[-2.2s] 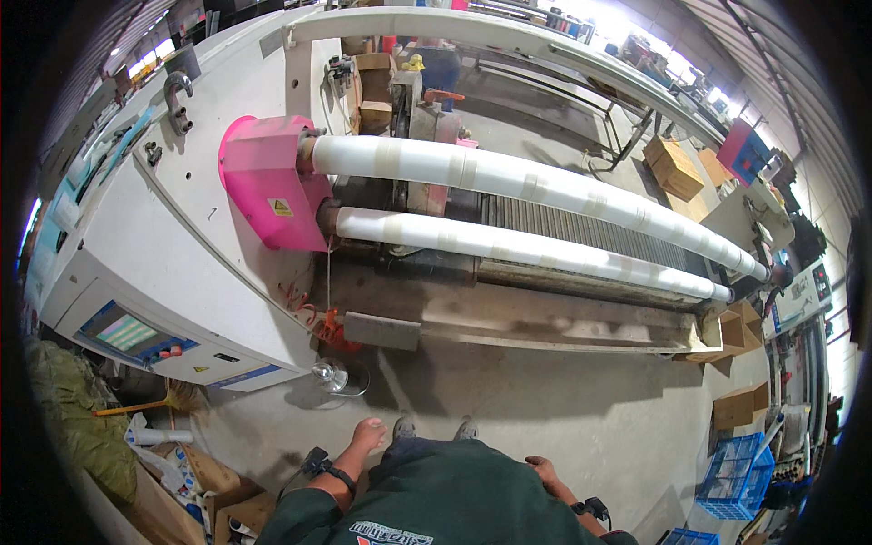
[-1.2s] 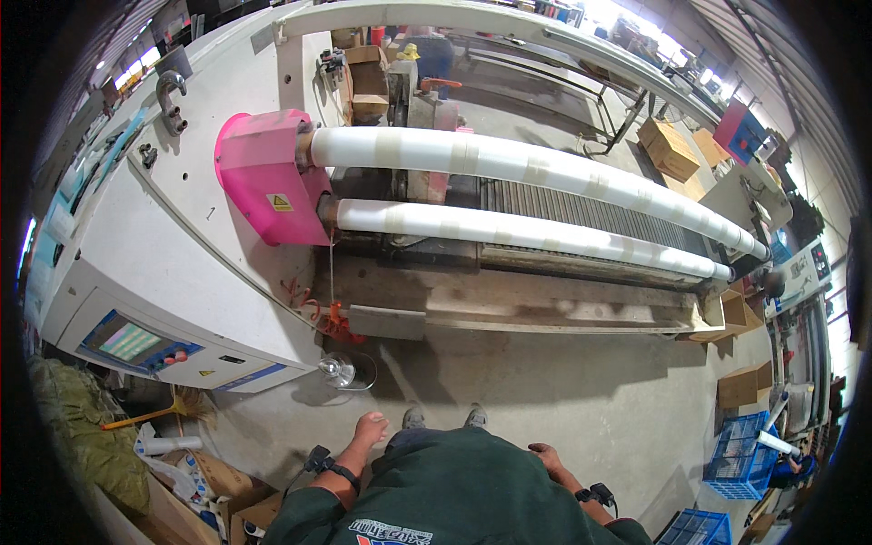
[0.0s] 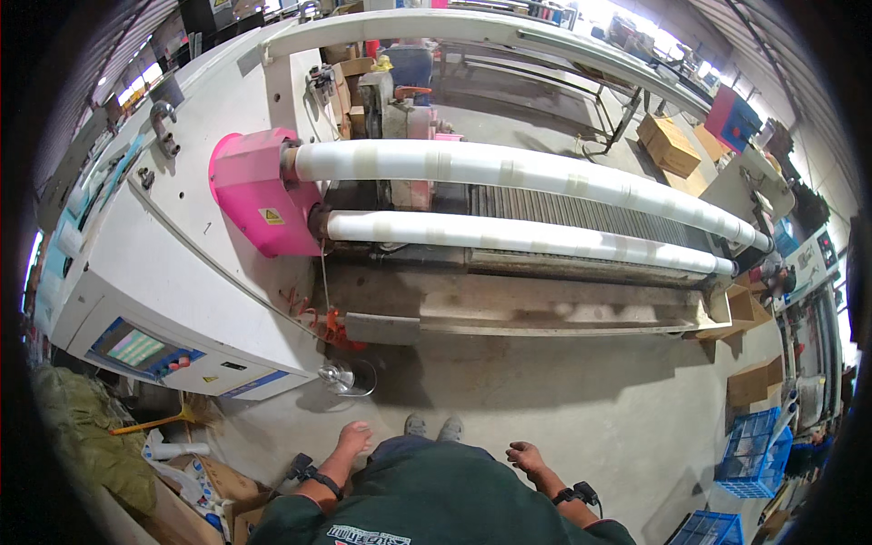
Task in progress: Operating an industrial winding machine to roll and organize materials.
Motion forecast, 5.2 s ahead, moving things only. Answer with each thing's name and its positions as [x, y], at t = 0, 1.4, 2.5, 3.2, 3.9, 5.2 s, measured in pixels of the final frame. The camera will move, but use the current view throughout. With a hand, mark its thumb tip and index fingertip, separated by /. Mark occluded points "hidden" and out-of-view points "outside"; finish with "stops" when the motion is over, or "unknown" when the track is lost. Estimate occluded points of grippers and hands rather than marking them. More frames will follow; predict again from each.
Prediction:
left hand: [371, 433]/[368, 427] [400, 159]/[406, 168] [365, 414]/[356, 414] [377, 362]/[376, 361] [372, 377]/[372, 378] [376, 380]/[374, 384]
right hand: [509, 453]/[512, 446] [489, 490]/[494, 489] [489, 468]/[496, 465] [483, 465]/[491, 462] [476, 467]/[483, 464] [485, 469]/[493, 466]

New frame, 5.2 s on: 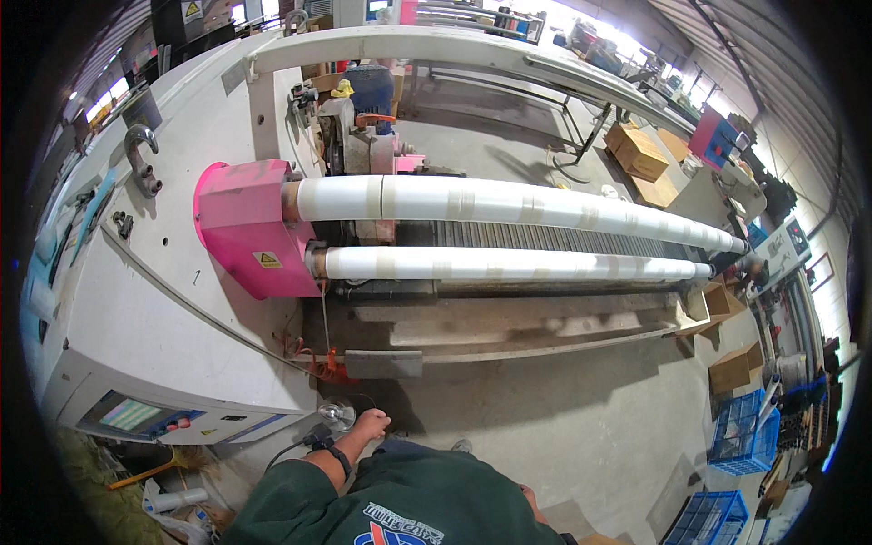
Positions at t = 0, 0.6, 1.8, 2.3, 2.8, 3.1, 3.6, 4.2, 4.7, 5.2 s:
left hand: [388, 419]/[386, 423] [383, 421]/[382, 424] [388, 421]/[388, 421] [392, 423]/[391, 423] [390, 419]/[388, 426] [388, 420]/[385, 427] [376, 419]/[375, 424] [395, 418]/[394, 419] [493, 403]/[492, 405] [589, 335]/[584, 338]
right hand: [508, 489]/[513, 485] [501, 493]/[506, 490] [501, 493]/[505, 489] [508, 490]/[511, 489] [508, 487]/[512, 485] [503, 487]/[507, 485] [499, 485]/[504, 483] [512, 494]/[515, 488] [563, 497]/[562, 496] [604, 468]/[602, 467]

